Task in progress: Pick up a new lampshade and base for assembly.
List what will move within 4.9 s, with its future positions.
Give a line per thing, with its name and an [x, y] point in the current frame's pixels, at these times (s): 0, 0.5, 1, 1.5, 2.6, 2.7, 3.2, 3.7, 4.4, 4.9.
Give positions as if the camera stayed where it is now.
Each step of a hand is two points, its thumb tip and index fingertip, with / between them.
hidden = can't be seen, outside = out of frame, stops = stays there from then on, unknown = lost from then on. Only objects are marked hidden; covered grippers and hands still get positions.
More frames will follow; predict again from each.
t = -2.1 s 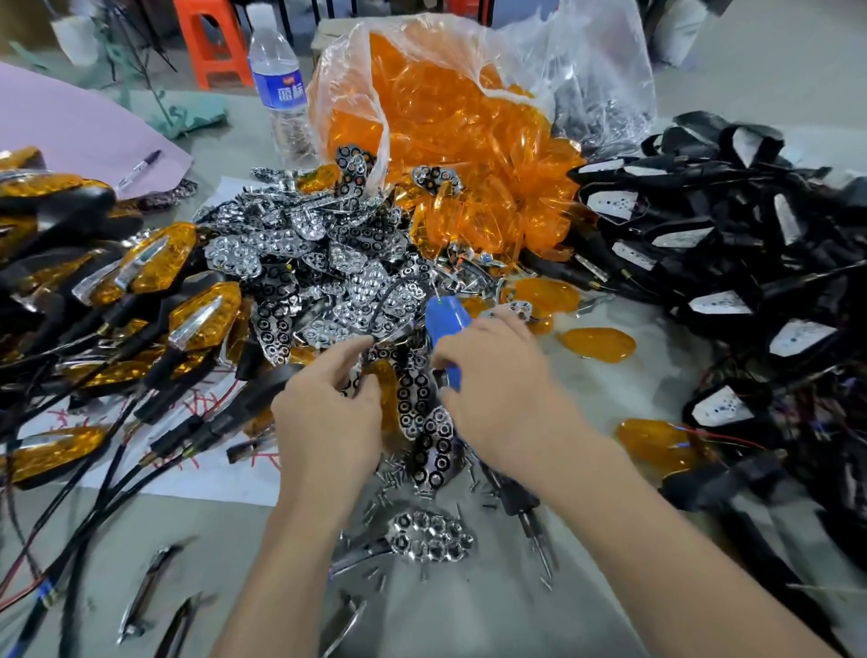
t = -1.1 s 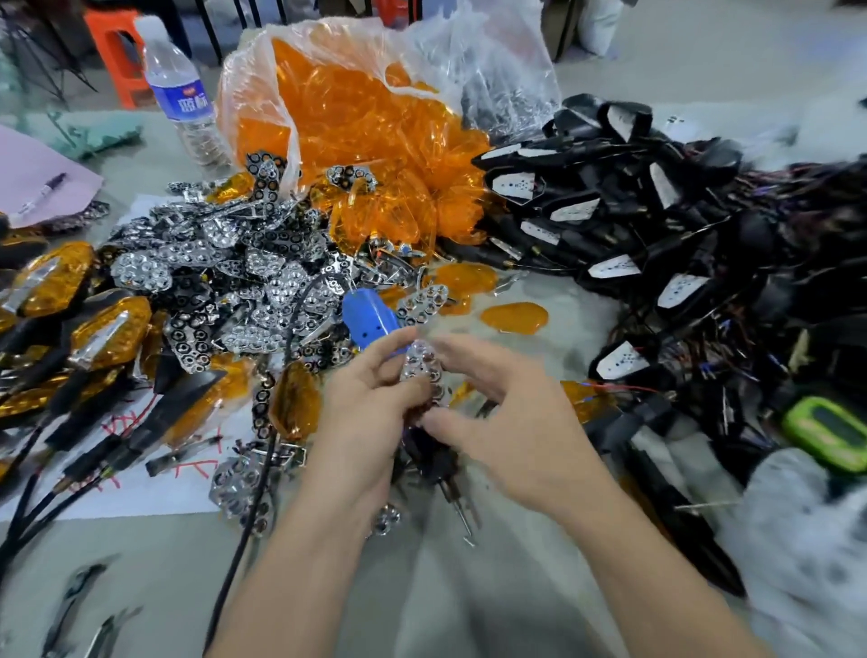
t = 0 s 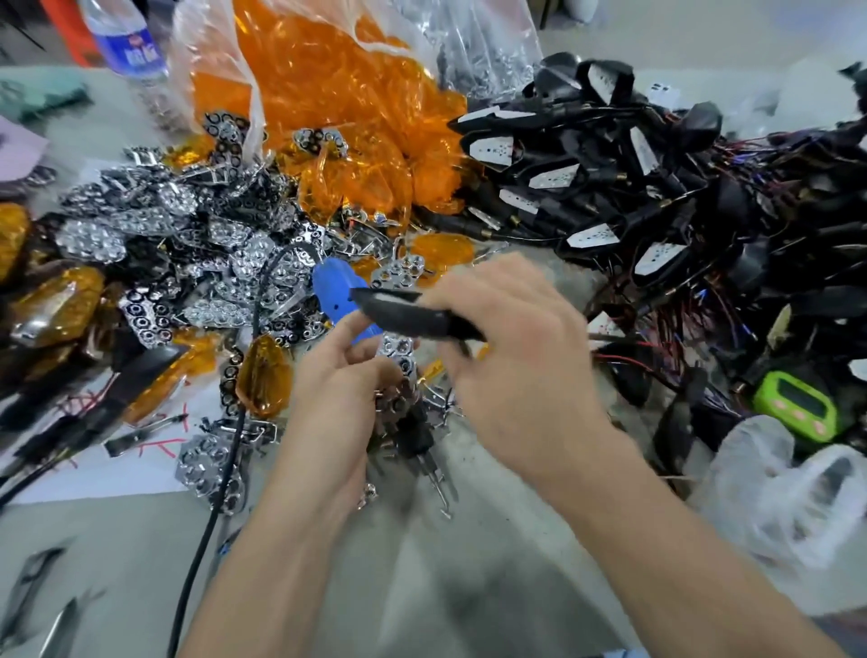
chrome LED reflector plate: [398, 361] [332, 367] [269, 374] hidden [332, 348] [330, 341] [327, 341] [331, 339] [325, 337] [356, 343]
black turn signal base with cable: [406, 313] [325, 318] [247, 306] [343, 345] [384, 330] [385, 327] [360, 342] [365, 323] [357, 323] [369, 345]
left hand: [402, 369]/[407, 308] [333, 315]/[350, 312] [254, 319]/[272, 315] [345, 321]/[364, 333] [338, 371]/[341, 306] [338, 355]/[326, 299] [337, 333]/[319, 285] [321, 327]/[304, 292] [303, 319]/[311, 303] [329, 327]/[329, 292]
right hand: [454, 330]/[433, 311] [374, 364]/[334, 317] [338, 341]/[356, 353] [362, 330]/[351, 315] [388, 319]/[366, 314] [387, 313]/[371, 311] [368, 341]/[345, 313] [378, 336]/[364, 326] [372, 338]/[360, 319] [374, 338]/[357, 321]

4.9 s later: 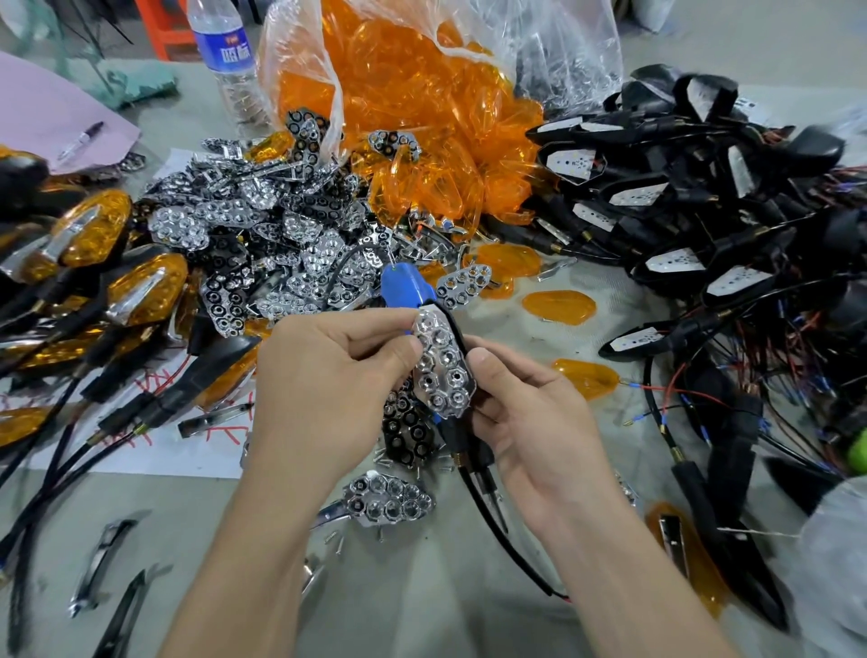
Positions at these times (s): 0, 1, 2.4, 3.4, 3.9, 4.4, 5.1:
chrome LED reflector plate: [442, 362] [436, 363] [426, 363] [426, 356] [407, 349] [337, 375] [227, 353]
black turn signal base with cable: [455, 366] [446, 391] [439, 372] [440, 369] [424, 352] [357, 369] [248, 380]
left hand: [413, 342]/[424, 309] [424, 331]/[434, 283] [413, 318]/[437, 308] [430, 339]/[448, 323] [393, 322]/[416, 324] [319, 334]/[345, 330] [219, 352]/[227, 341]
right hand: [461, 360]/[444, 340] [455, 369]/[443, 350] [437, 360]/[428, 340] [429, 387]/[420, 342] [409, 387]/[396, 327] [347, 384]/[323, 359] [389, 374]/[367, 349]

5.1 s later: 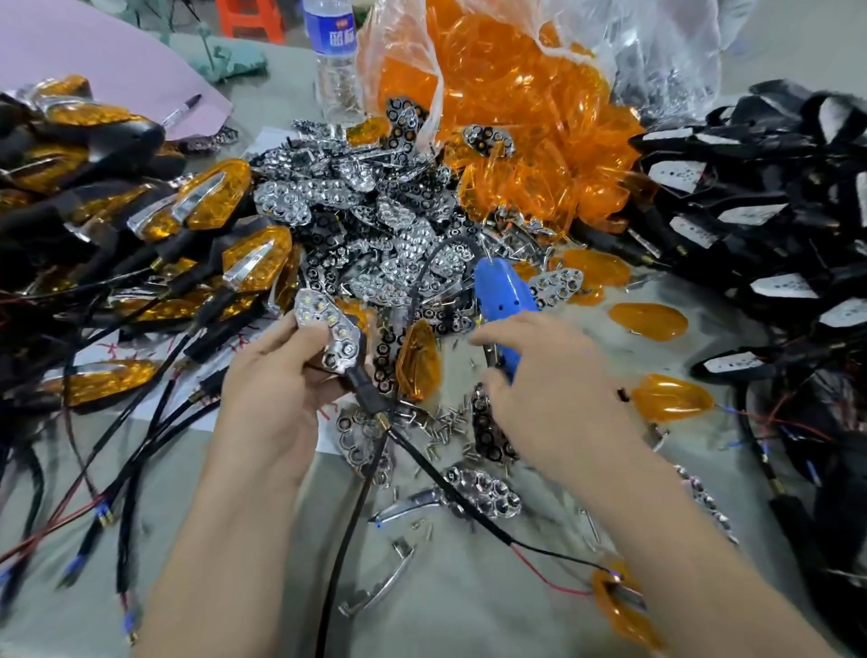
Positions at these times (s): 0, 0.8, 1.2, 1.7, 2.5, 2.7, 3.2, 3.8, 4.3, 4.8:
chrome LED reflector plate: [329, 330] [303, 320] [336, 331] [393, 324] [453, 320] hidden hidden hidden hidden hidden
black turn signal base with cable: [345, 358] [326, 346] [352, 362] [405, 359] [488, 376] [495, 375] [491, 369] [501, 345] [501, 350] [487, 348]
amber lens with chrome trim: [419, 361] [419, 361] [412, 359] [449, 309] [502, 314] [500, 331] [502, 336] [525, 331] stops
left hand: [325, 328]/[328, 318] [305, 321]/[310, 317] [333, 327]/[347, 307] [392, 320]/[392, 281] [473, 327]/[464, 299] [500, 328]/[490, 302] [480, 343]/[482, 303] [519, 362]/[507, 298] [516, 346]/[507, 289] [513, 323]/[516, 285]
right hand: [489, 366]/[468, 340] [470, 370]/[465, 369] [397, 345]/[421, 360] [461, 327]/[453, 264] [510, 348]/[506, 284] [518, 351]/[509, 292] [507, 350]/[493, 315] [514, 373]/[513, 301] [513, 370]/[501, 306] [498, 358]/[497, 288]

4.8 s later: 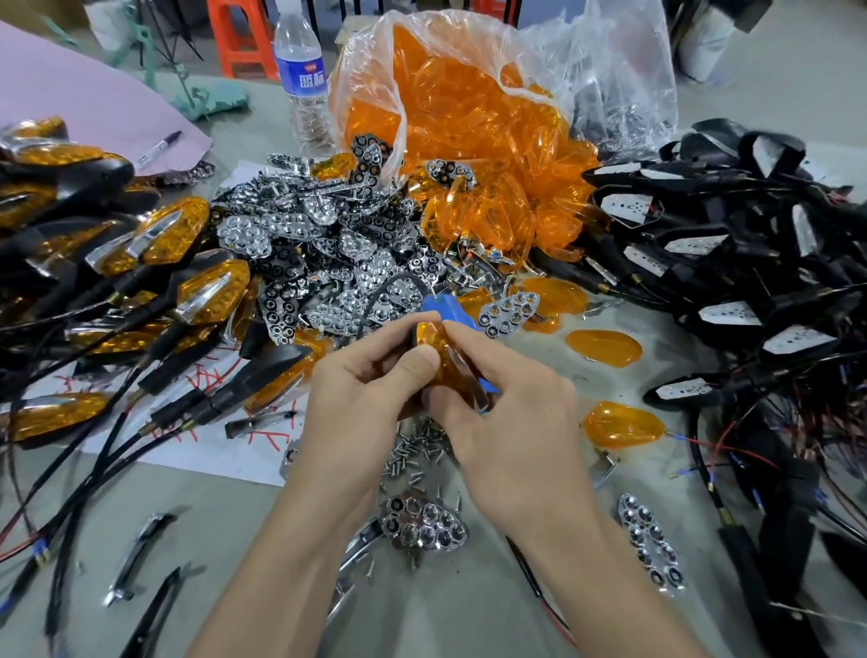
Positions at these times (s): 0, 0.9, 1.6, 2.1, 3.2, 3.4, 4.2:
black turn signal base with cable: [420, 380] [467, 345] [462, 356] [484, 331] [506, 316] [483, 315] [465, 336]
amber lens with chrome trim: [447, 362] [450, 366] [448, 377] [490, 275] [491, 330] [477, 337] [456, 362]
left hand: [447, 355]/[448, 318] [447, 378]/[446, 325] [449, 381]/[444, 339] [504, 331]/[513, 286] [462, 307]/[505, 311] [445, 310]/[504, 306] [434, 339]/[478, 300]
right hand: [432, 389]/[429, 321] [436, 404]/[440, 346] [440, 401]/[431, 363] [499, 296]/[471, 275] [472, 351]/[467, 317] [460, 369]/[451, 329] [425, 389]/[418, 325]

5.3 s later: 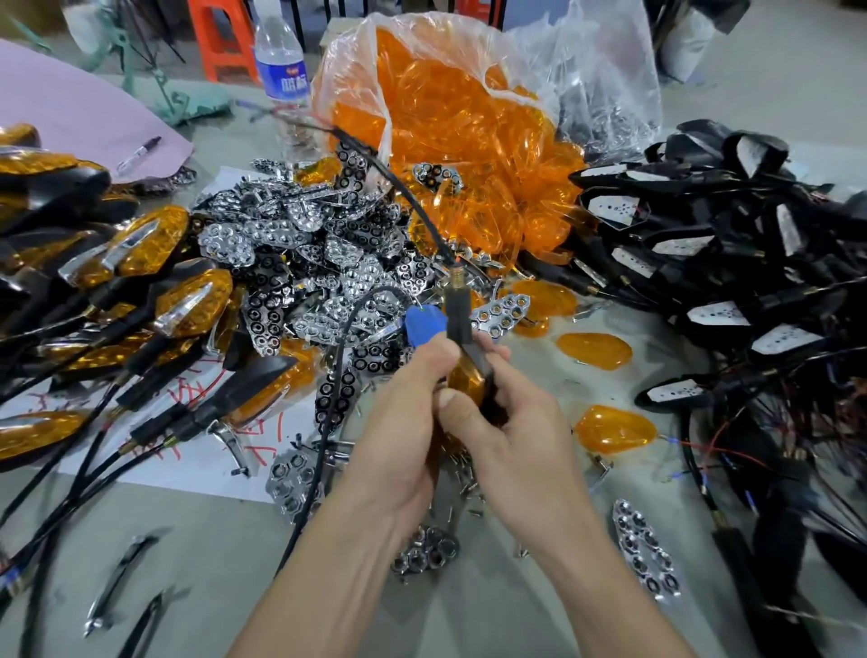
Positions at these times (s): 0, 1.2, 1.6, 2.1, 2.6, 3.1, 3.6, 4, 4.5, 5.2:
black turn signal base with cable: [477, 364] [503, 363] [478, 359] [473, 342] [464, 336] [459, 357] [450, 343] [464, 360] [448, 370] [466, 344]
amber lens with chrome trim: [462, 384] [469, 371] [436, 390] [448, 371] [448, 365] [440, 384] [437, 367] [457, 413] [443, 390] [460, 375]
left hand: [458, 354]/[497, 350] [486, 400]/[504, 327] [465, 407]/[488, 314] [475, 379]/[468, 319] [474, 383]/[457, 324] [482, 382]/[504, 341] [454, 360]/[456, 327] [454, 379]/[465, 315] [494, 394]/[501, 362] [484, 400]/[487, 341]
right hand: [441, 399]/[433, 361] [483, 384]/[472, 317] [457, 382]/[448, 333] [495, 376]/[487, 342] [470, 384]/[492, 326] [481, 392]/[471, 343] [464, 365]/[464, 325] [466, 364]/[445, 336] [461, 371]/[433, 354] [504, 373]/[487, 325]

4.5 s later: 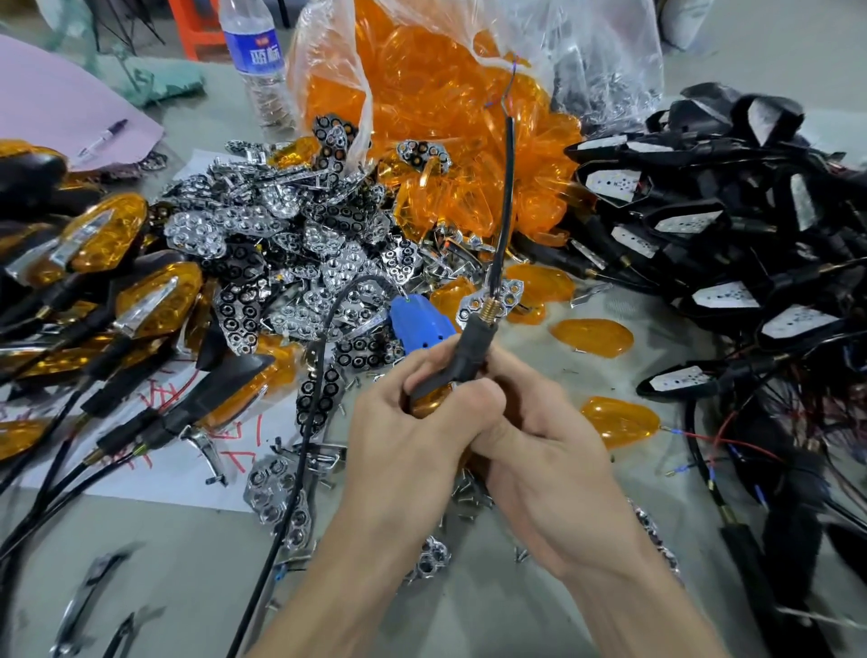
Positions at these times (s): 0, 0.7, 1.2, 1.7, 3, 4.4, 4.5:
black turn signal base with cable: [436, 380] [456, 350] [459, 337] [483, 338] [487, 379] [430, 376] [430, 375]
amber lens with chrome trim: [431, 402] [450, 384] [458, 368] [450, 349] [465, 365] [441, 349] [443, 350]
left hand: [487, 406]/[496, 368] [477, 411]/[478, 347] [495, 381]/[480, 330] [472, 366]/[481, 322] [483, 305]/[511, 316] [421, 328]/[429, 325] [424, 330]/[425, 320]
right hand: [450, 382]/[419, 363] [498, 382]/[480, 327] [505, 360]/[477, 348] [463, 380]/[436, 340] [474, 365]/[450, 327] [471, 440]/[437, 341] [456, 440]/[436, 324]

